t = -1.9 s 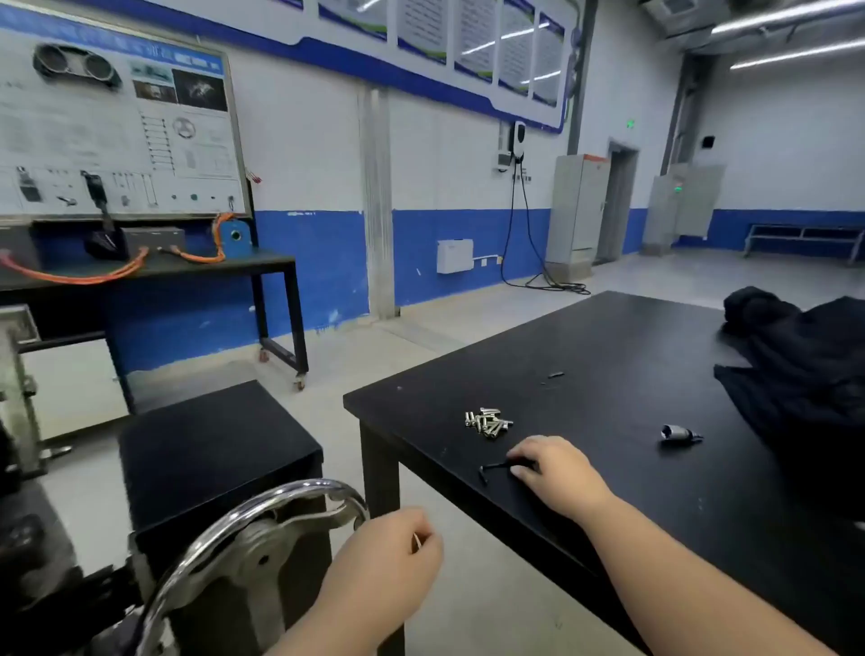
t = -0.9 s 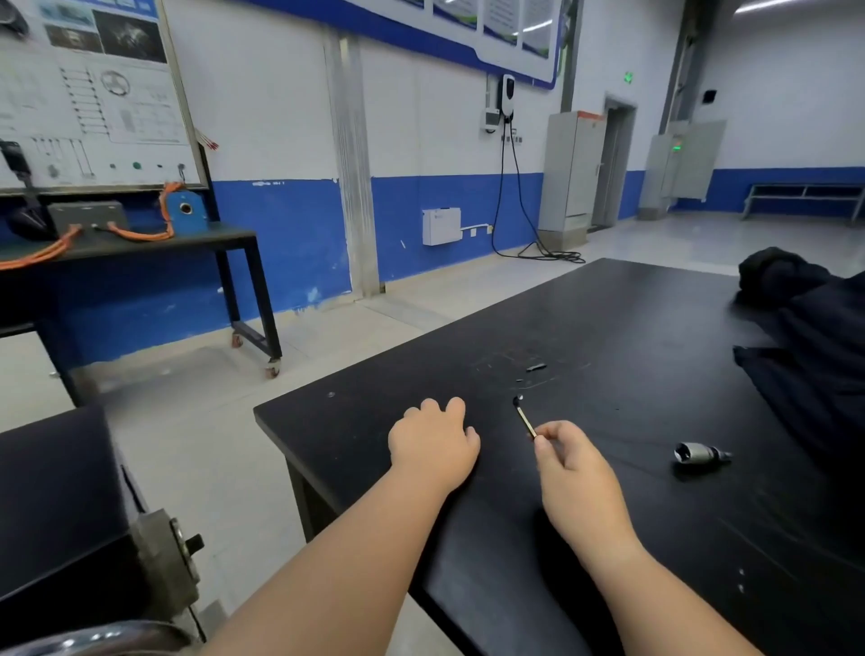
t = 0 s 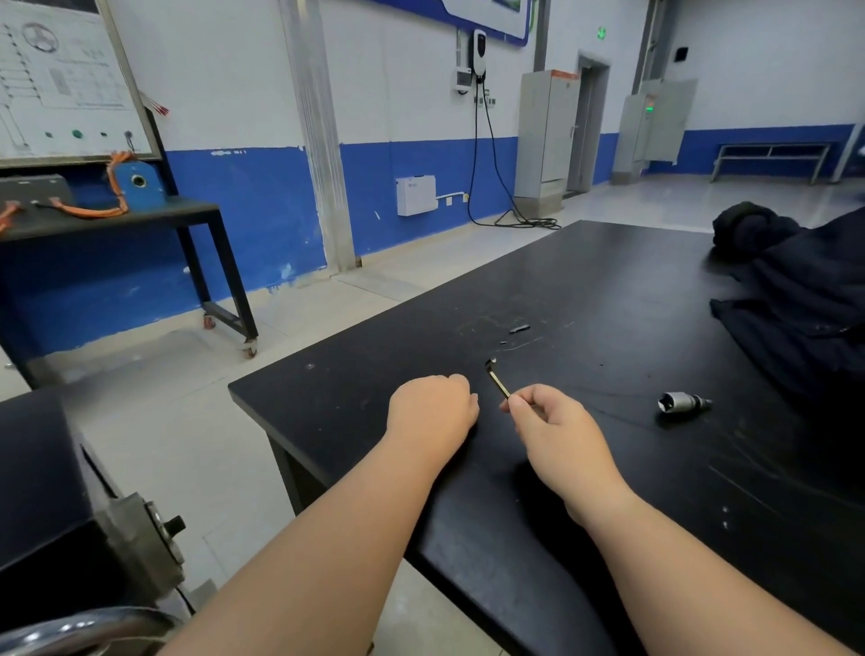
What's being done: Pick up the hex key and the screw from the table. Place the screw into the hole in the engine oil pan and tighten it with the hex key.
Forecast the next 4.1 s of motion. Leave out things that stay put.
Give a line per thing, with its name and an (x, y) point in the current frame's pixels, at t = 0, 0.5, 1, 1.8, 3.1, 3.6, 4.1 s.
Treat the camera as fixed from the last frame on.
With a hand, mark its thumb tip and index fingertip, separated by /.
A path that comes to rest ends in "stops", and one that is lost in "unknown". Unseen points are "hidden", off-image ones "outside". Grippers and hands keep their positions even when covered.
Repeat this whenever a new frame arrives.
left hand: (473, 383)/(450, 393) (490, 392)/(465, 397) (383, 355)/(383, 374) unknown

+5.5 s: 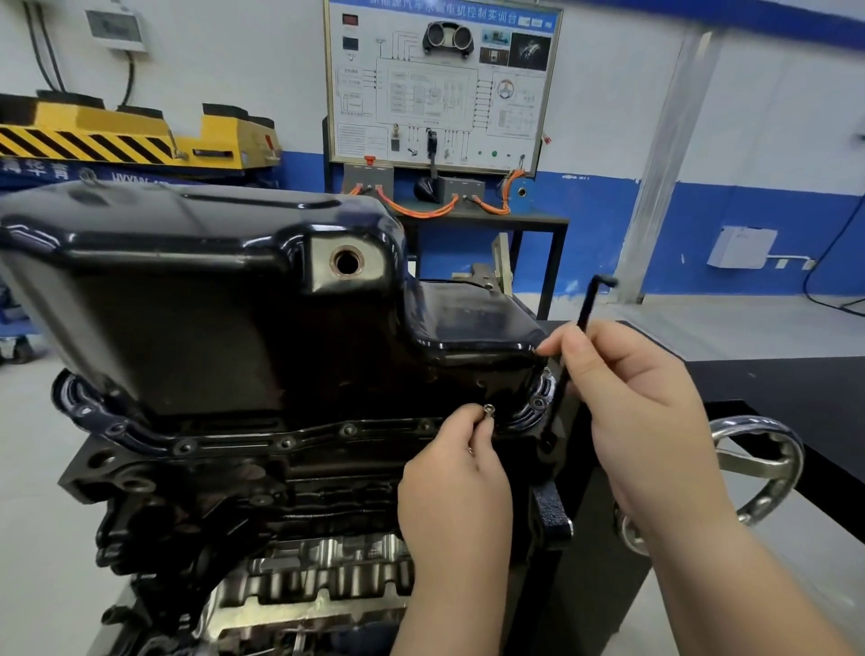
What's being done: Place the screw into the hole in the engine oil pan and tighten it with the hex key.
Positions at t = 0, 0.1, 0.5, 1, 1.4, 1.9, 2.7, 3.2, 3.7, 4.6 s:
black L-shaped hex key: (576, 345) (563, 343) (539, 340) (515, 335) (514, 335) (509, 340) (505, 347) (524, 343) (518, 341) (517, 350)
left hand: (490, 414)/(490, 399) (489, 416)/(490, 399) (489, 417)/(493, 405) (492, 420)/(495, 406) (497, 414)/(500, 421) (497, 418)/(503, 422) (496, 417)/(504, 415) stops
right hand: (565, 328)/(532, 350) (561, 328)/(535, 351) (526, 328)/(511, 353) (487, 332)/(513, 361) (479, 344)/(494, 346) (484, 365)/(490, 366) (478, 375)/(488, 376) (504, 361)/(488, 336) (521, 324)/(497, 290) (500, 328)/(508, 331)

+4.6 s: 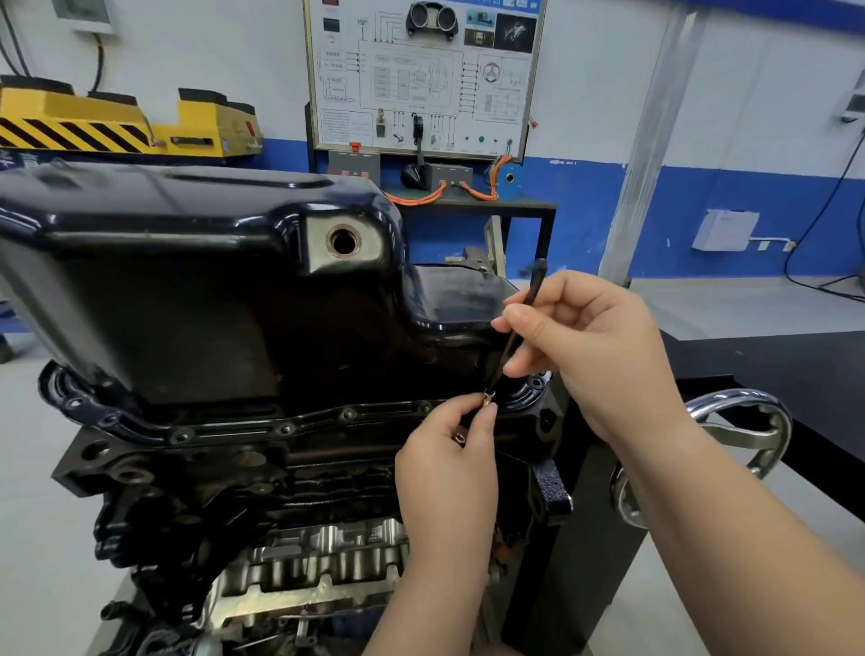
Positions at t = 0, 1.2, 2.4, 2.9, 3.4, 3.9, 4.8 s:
right hand: (501, 307)/(509, 309) (495, 334)/(480, 309) (514, 319)/(493, 284) (493, 327)/(525, 340) (500, 311)/(487, 315) (506, 321)/(473, 296) (507, 321)/(490, 319)

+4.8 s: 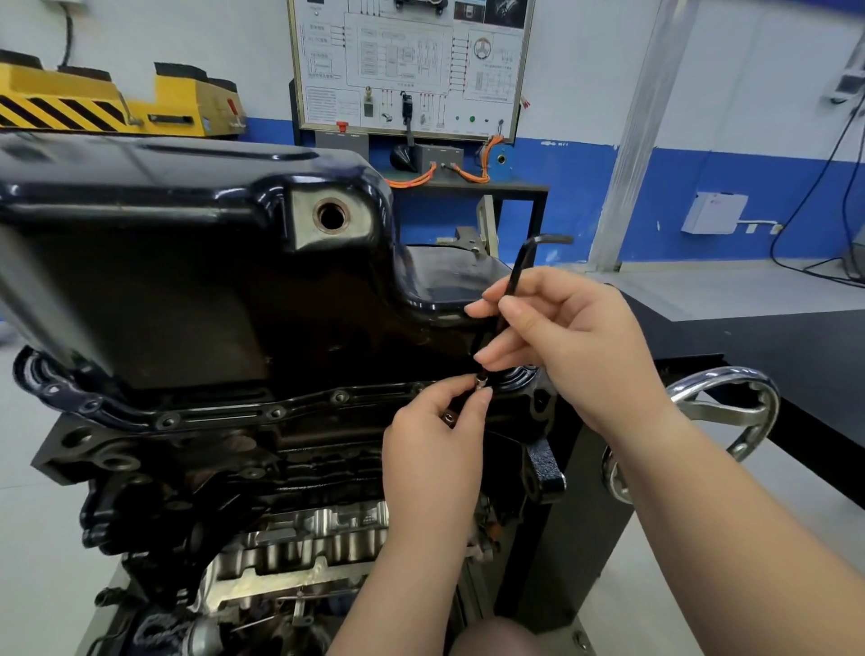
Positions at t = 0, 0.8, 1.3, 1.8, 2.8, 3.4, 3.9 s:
black L-shaped hex key: (507, 300) (509, 307) (503, 307) (498, 308) (500, 311) stops
right hand: (501, 300)/(483, 297) (482, 313)/(499, 318) (493, 301)/(480, 301) (496, 301)/(471, 280) (485, 306)/(487, 292) (493, 314)/(476, 297) (491, 318)/(486, 301)

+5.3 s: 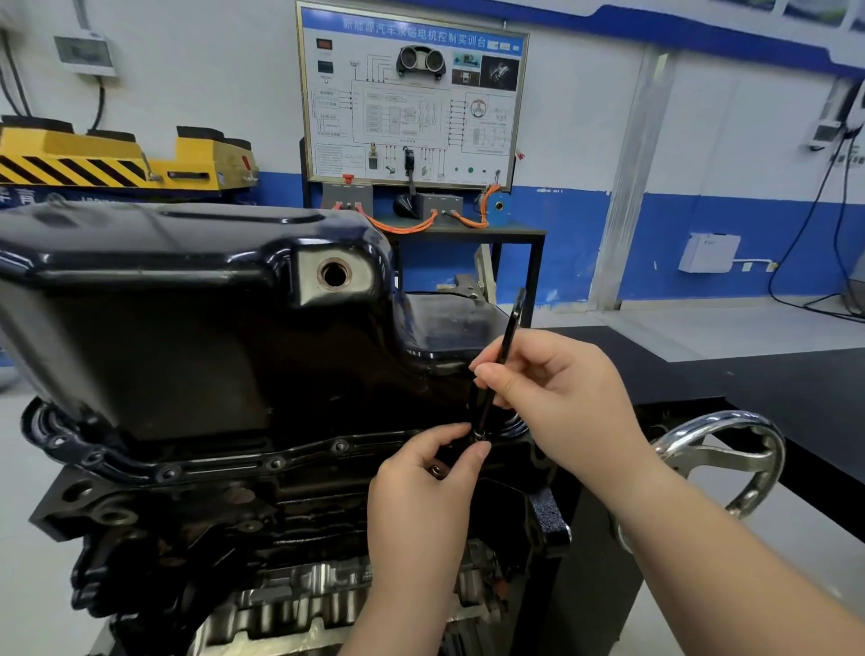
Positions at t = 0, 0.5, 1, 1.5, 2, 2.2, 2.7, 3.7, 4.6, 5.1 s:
black L-shaped hex key: (499, 363) (500, 361) (502, 362) (450, 438) (490, 409) (483, 402) (543, 358) (507, 373) (486, 354) (477, 363)
bunch of silver screws: (437, 469) (436, 469) (423, 494) (434, 521) (428, 536) (430, 547) hidden hidden hidden hidden
silver socket screw: hidden hidden hidden hidden (456, 464) (457, 450) (474, 472) (463, 462) (426, 419) (425, 424)
left hand: (491, 435)/(485, 429) (489, 437)/(481, 426) (388, 390)/(450, 407) (383, 401)/(465, 437) (453, 458)/(484, 479) (470, 469)/(488, 486) (484, 486)/(488, 489) (475, 468)/(485, 464) (436, 422)/(428, 404) (432, 429)/(427, 411)
right hand: (477, 365)/(472, 370) (481, 358)/(475, 375) (461, 370)/(456, 384) (406, 472)/(400, 469) (438, 423)/(441, 446) (440, 406)/(443, 442) (535, 320)/(505, 382) (502, 334)/(482, 384) (481, 317)/(463, 353) (459, 338)/(452, 372)

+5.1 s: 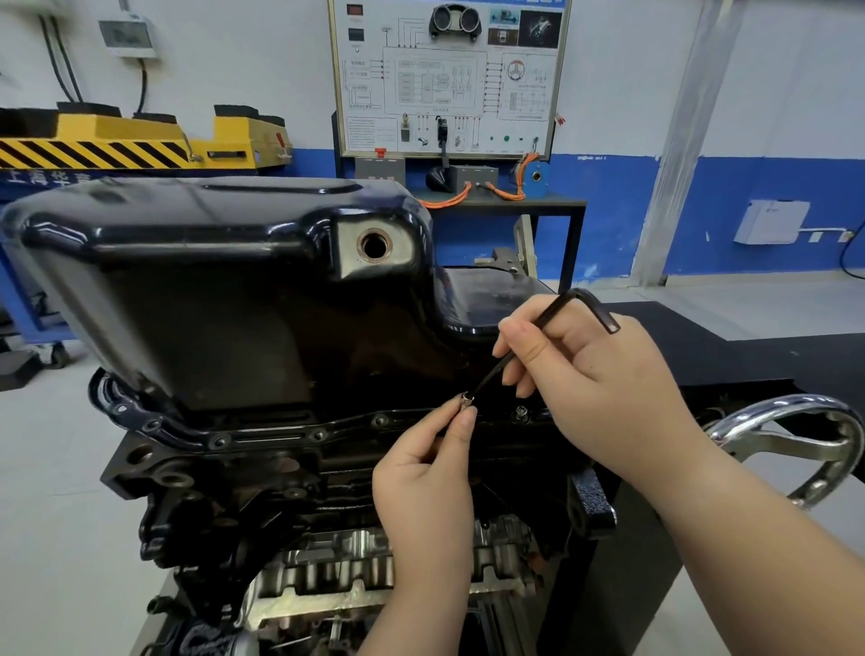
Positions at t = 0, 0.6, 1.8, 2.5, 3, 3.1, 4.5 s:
black L-shaped hex key: (523, 338) (511, 340) (479, 304) (477, 309) (478, 323) stops
silver socket screw: (465, 400) (463, 403) (469, 376) (464, 390) (461, 402) stops
left hand: (472, 406)/(468, 387) (472, 407)/(472, 398) (475, 372)/(479, 377) (472, 389)/(473, 381) (464, 401)/(469, 396) (461, 403)/(467, 398) (469, 400)/(468, 403)
right hand: (504, 312)/(495, 348) (489, 319)/(485, 351) (444, 298)/(465, 331) (449, 313)/(464, 311) (450, 316)/(443, 315) (455, 321)/(448, 321) (447, 332)/(484, 333)

